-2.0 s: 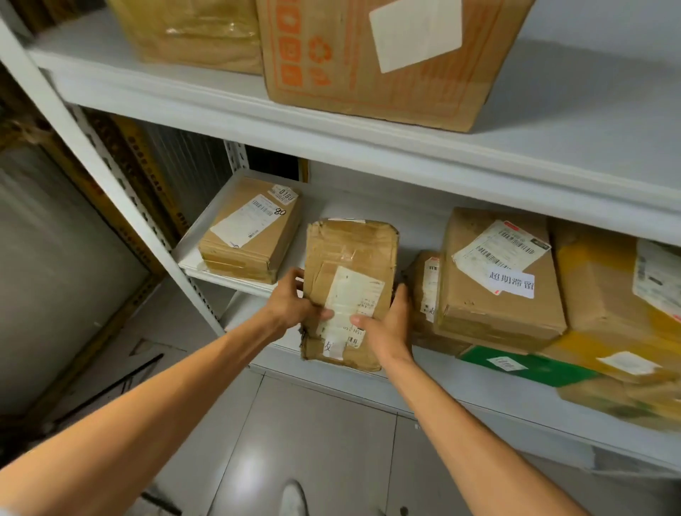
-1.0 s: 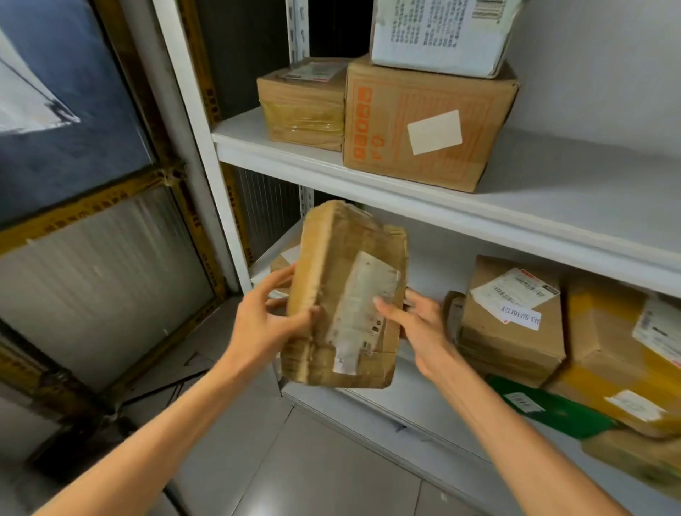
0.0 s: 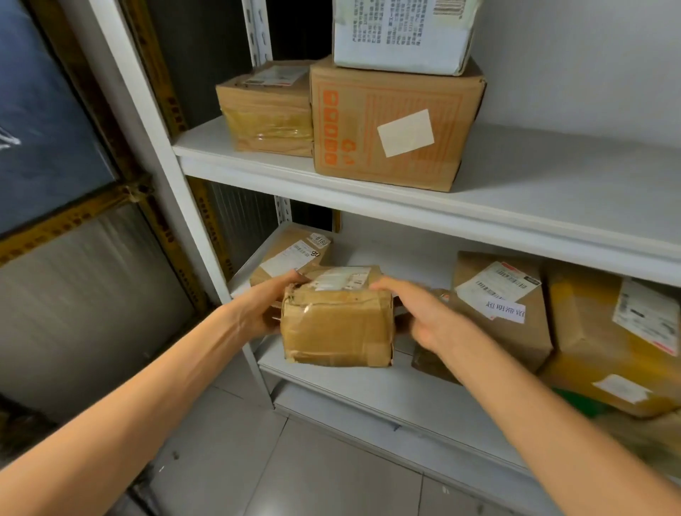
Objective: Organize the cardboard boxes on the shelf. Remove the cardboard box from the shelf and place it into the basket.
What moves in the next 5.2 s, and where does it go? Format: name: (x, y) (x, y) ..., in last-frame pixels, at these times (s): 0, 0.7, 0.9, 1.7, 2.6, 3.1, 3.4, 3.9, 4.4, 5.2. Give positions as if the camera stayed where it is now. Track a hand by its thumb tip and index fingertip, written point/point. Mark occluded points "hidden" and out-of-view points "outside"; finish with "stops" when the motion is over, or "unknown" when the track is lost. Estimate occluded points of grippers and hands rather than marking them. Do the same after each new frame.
worn cardboard box wrapped in clear tape: (337, 317) (355, 281) (353, 288) (345, 280) (347, 286) (347, 286) (347, 286) (347, 286) (347, 286) hidden
brown cardboard box with slanted label: (500, 306) (500, 306) (500, 306) (500, 306) (500, 306) (495, 304) (475, 314) (470, 321) (468, 347) outside
left hand: (314, 277)/(305, 292) (343, 275)/(341, 274) (339, 281)/(337, 280) (338, 281)/(347, 263) (469, 328)/(460, 300) (479, 318)/(452, 297) (449, 344)/(441, 309) (439, 350)/(448, 307) (437, 384)/(437, 322) outside
right hand: (365, 287)/(364, 286) (366, 303)/(385, 274) (363, 306)/(381, 281) (359, 281)/(359, 274) (555, 352)/(549, 317) (523, 330)/(556, 323) (495, 348)/(542, 326) (487, 375)/(532, 315) (485, 413)/(530, 348) outside

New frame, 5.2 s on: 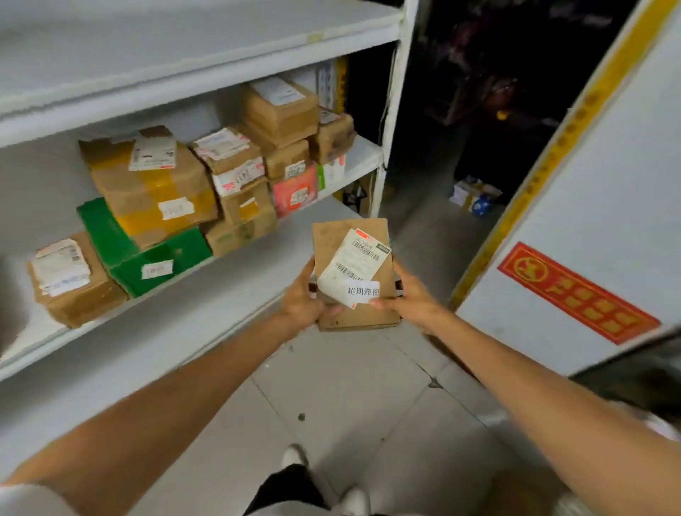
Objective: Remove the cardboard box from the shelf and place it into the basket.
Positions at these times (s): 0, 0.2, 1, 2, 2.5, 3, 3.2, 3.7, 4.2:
brown cardboard box with slanted label: (355, 272) (464, 282) outside outside outside outside outside stops
left hand: (345, 310)/(323, 256) (446, 310)/(443, 255) outside outside outside outside outside unknown
right hand: (370, 305)/(380, 257) (474, 312)/(510, 270) outside outside outside outside outside unknown

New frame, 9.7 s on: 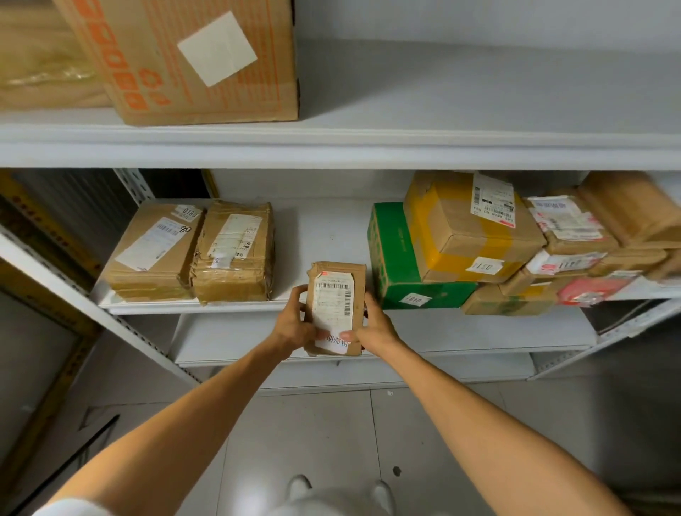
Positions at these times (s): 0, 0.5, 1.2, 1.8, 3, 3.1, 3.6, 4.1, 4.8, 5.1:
small cardboard box with large white label: (335, 307) (389, 354) outside hidden hidden hidden hidden hidden hidden hidden
left hand: (321, 337)/(312, 291) (368, 380)/(371, 332) outside unknown
right hand: (342, 337)/(354, 295) (387, 381)/(407, 348) outside unknown

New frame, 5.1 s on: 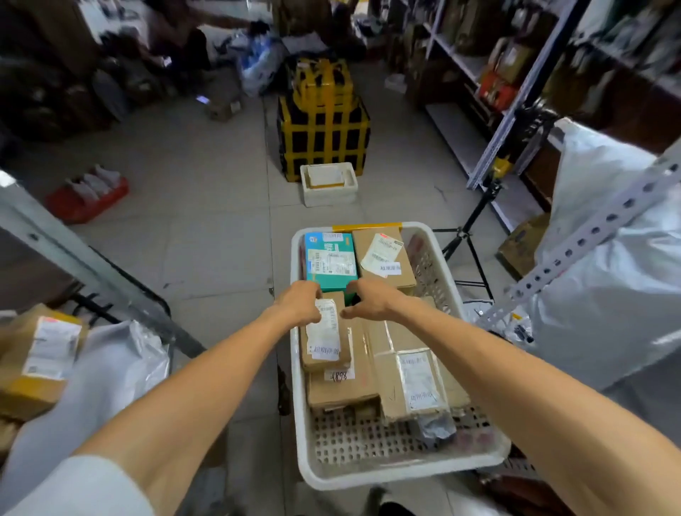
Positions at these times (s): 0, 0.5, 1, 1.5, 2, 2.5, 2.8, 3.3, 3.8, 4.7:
left hand: (318, 317)/(320, 296) (327, 320)/(313, 285) (270, 479)/(230, 431) unknown
right hand: (339, 314)/(345, 295) (348, 324)/(331, 271) (338, 451)/(277, 373) unknown

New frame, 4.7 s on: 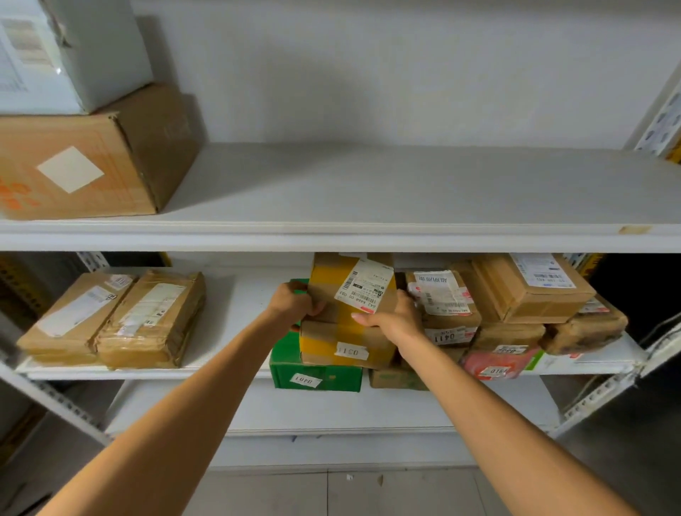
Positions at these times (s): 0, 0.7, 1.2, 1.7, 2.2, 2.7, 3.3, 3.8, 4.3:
cardboard box with yellow tape: (349, 309) (348, 309) (348, 309) (349, 310) (336, 331) (482, 484) hidden hidden hidden
left hand: (318, 308)/(316, 291) (323, 311)/(312, 282) (325, 311)/(308, 291) (329, 318)/(325, 291) (302, 365)/(293, 309) outside/(432, 419) unknown
right hand: (357, 315)/(391, 293) (356, 312)/(395, 285) (358, 309)/(398, 286) (352, 314)/(396, 286) (342, 375)/(392, 313) outside/(542, 508) unknown

